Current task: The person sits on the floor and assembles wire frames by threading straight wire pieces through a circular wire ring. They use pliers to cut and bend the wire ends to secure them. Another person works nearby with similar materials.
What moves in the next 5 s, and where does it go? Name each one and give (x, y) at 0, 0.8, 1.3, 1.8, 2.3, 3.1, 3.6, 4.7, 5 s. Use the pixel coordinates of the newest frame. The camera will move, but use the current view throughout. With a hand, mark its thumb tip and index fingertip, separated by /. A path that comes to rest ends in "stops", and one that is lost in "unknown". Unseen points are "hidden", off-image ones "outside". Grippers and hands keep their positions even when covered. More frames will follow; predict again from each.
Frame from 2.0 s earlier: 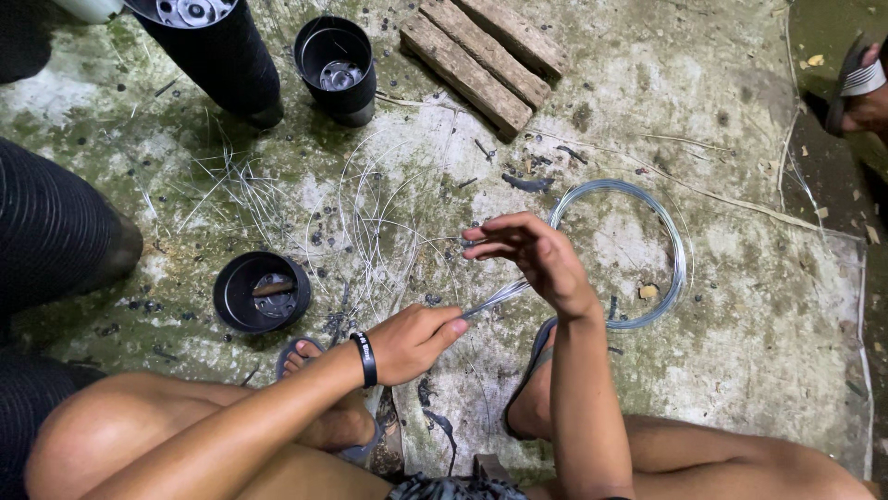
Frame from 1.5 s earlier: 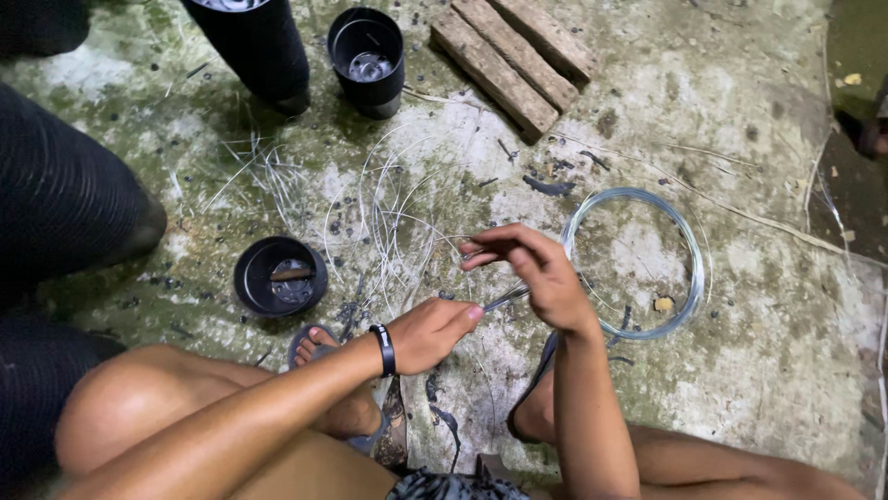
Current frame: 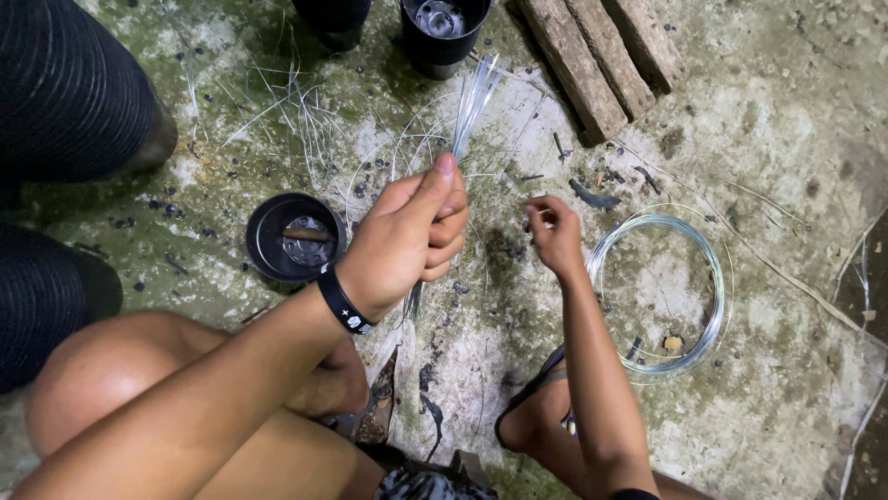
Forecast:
bundle of cut silver wires: (444, 194) (454, 192) (428, 195) (450, 229) (449, 210) (408, 171) (415, 164) (451, 211) (450, 220)
left hand: (440, 160)/(442, 216) (452, 164)/(454, 218) (414, 151)/(433, 203) (470, 188)/(483, 216) (462, 168)/(458, 202) (410, 137)/(420, 184) (419, 128)/(426, 177) (463, 179)/(464, 218) (471, 185)/(476, 216)
right hand: (528, 208)/(524, 207) (474, 237)/(479, 233) (518, 238)/(518, 239) (528, 232)/(526, 227) (470, 235)/(469, 222) (437, 205)/(444, 214) (439, 221)/(448, 222) (584, 237)/(578, 228) (566, 249)/(559, 237)

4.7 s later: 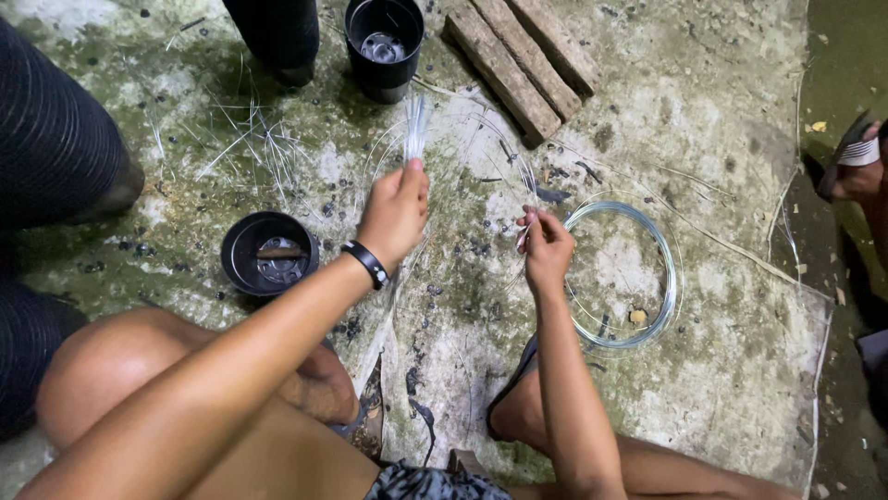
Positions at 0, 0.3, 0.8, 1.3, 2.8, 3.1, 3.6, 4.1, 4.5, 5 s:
bundle of cut silver wires: (409, 192) (411, 209) (413, 208) (408, 215) (374, 157) (385, 181) (432, 215) (453, 205) (430, 166) (431, 213)
left hand: (416, 162)/(422, 197) (426, 174)/(434, 203) (413, 180)/(439, 199) (408, 194)/(420, 214) (377, 115)/(387, 154) (392, 137)/(391, 166) (443, 173)/(446, 187) (468, 167)/(463, 184) (437, 123)/(436, 149) (461, 188)/(455, 216)
right hand: (532, 216)/(526, 210) (516, 224)/(510, 216) (446, 244)/(443, 228) (427, 253)/(428, 240) (467, 279)/(475, 277) (468, 278)/(471, 280) (471, 336)/(469, 341) (460, 361)/(470, 352) (468, 341)/(469, 339) (474, 221)/(473, 225)

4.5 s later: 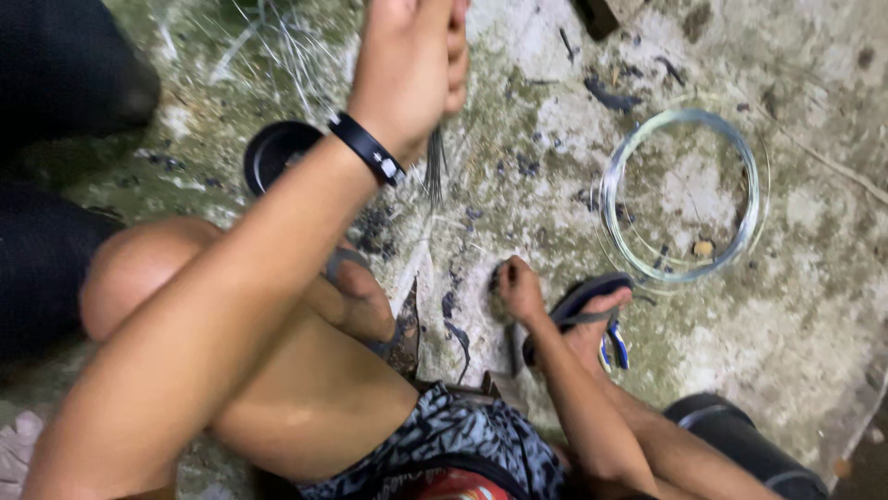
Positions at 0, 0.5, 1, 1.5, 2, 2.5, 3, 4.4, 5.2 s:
bundle of cut silver wires: (438, 62) (448, 129) (382, 28) outside outside outside outside (368, 12) (504, 137)
left hand: outside/(445, 36) (485, 94)/(479, 131) outside/(420, 29) outside outside outside outside outside/(399, 29) (539, 127)/(523, 137)
right hand: (501, 270)/(502, 268) (502, 139)/(500, 143) (494, 95)/(482, 105) (428, 146)/(437, 147) (457, 129)/(456, 134) (485, 87)/(483, 87) (382, 47)/(384, 50) (488, 100)/(476, 101) (523, 141)/(532, 117)

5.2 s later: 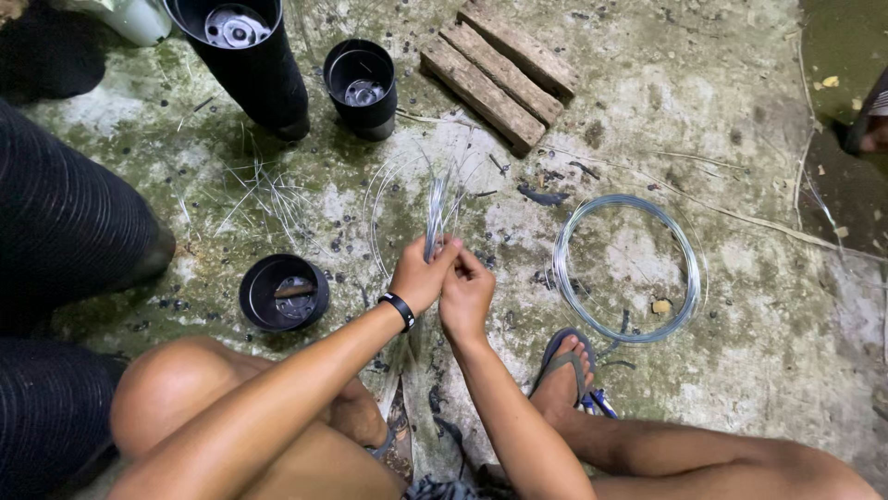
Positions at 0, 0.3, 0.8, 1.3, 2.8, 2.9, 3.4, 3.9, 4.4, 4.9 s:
bundle of cut silver wires: (431, 253) (419, 250) (381, 211) (381, 211) (387, 185) (389, 188) (387, 183) (376, 181) (378, 175) (387, 169)
left hand: (456, 242)/(448, 251) (430, 235)/(432, 247) (389, 191)/(394, 216) (388, 179)/(389, 205) (382, 159)/(389, 202) (385, 162)/(392, 204) (388, 155)/(390, 193) (380, 148)/(384, 177) (381, 141)/(391, 161) (381, 133)/(398, 157)
right hand: (445, 254)/(450, 236) (430, 258)/(448, 241) (389, 280)/(396, 254) (387, 271)/(387, 277) (454, 258)/(420, 261) (446, 260)/(417, 262) (431, 267)/(412, 274) (430, 263)/(416, 271) (434, 266)/(424, 271) (459, 253)/(432, 256)

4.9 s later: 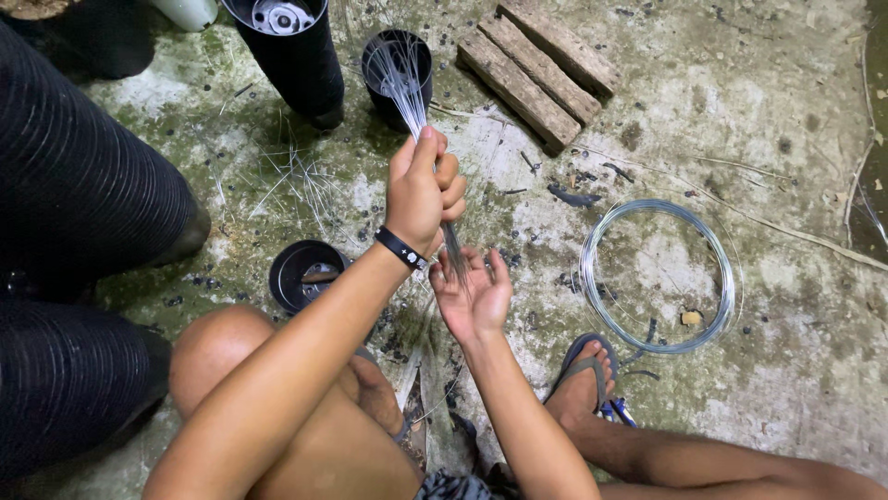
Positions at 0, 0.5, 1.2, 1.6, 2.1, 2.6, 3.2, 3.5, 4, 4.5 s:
bundle of cut silver wires: (429, 164) (440, 170) (431, 162) (429, 163) (445, 169) (469, 184) (582, 253) (544, 246) (509, 236) (508, 275)
left hand: (425, 127)/(440, 152) (436, 125)/(450, 149) (437, 119)/(439, 145) (434, 120)/(438, 141) (450, 134)/(455, 152) (475, 177)/(491, 195) (524, 319)/(515, 304) (520, 253)/(528, 228) (513, 234)/(528, 250) (515, 284)/(500, 291)
right hand: (493, 252)/(466, 253) (481, 251)/(440, 242) (495, 245)/(457, 248) (499, 248)/(477, 247) (503, 248)/(490, 252) (542, 247)/(482, 258) (580, 240)/(565, 251) (530, 250)/(518, 246) (480, 265)/(486, 238) (739, 162)/(679, 132)

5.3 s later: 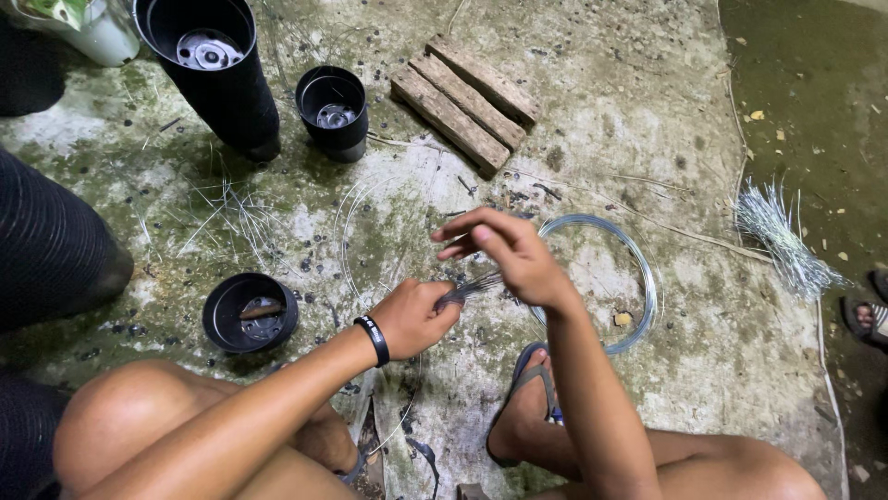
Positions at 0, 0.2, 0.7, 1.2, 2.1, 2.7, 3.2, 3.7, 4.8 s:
bundle of cut silver wires: (447, 297) (447, 295) (450, 262) (435, 228) outside hidden hidden hidden hidden
single curved wire strand: (408, 408) (408, 408) (408, 408) (408, 408) (405, 315) (397, 350) (466, 296) (435, 229) (407, 197)
left hand: (454, 305)/(444, 314) (457, 308)/(456, 302) (466, 268)/(454, 277) (415, 123)/(394, 156) (415, 384)/(401, 375) (390, 396)/(390, 391) (468, 306)/(466, 305) (410, 239)/(407, 240) (383, 209)/(379, 211)
right hand: (474, 230)/(448, 229) (437, 250)/(422, 247) (502, 195)/(467, 182) (496, 290)/(496, 282) outside/(887, 403) unknown

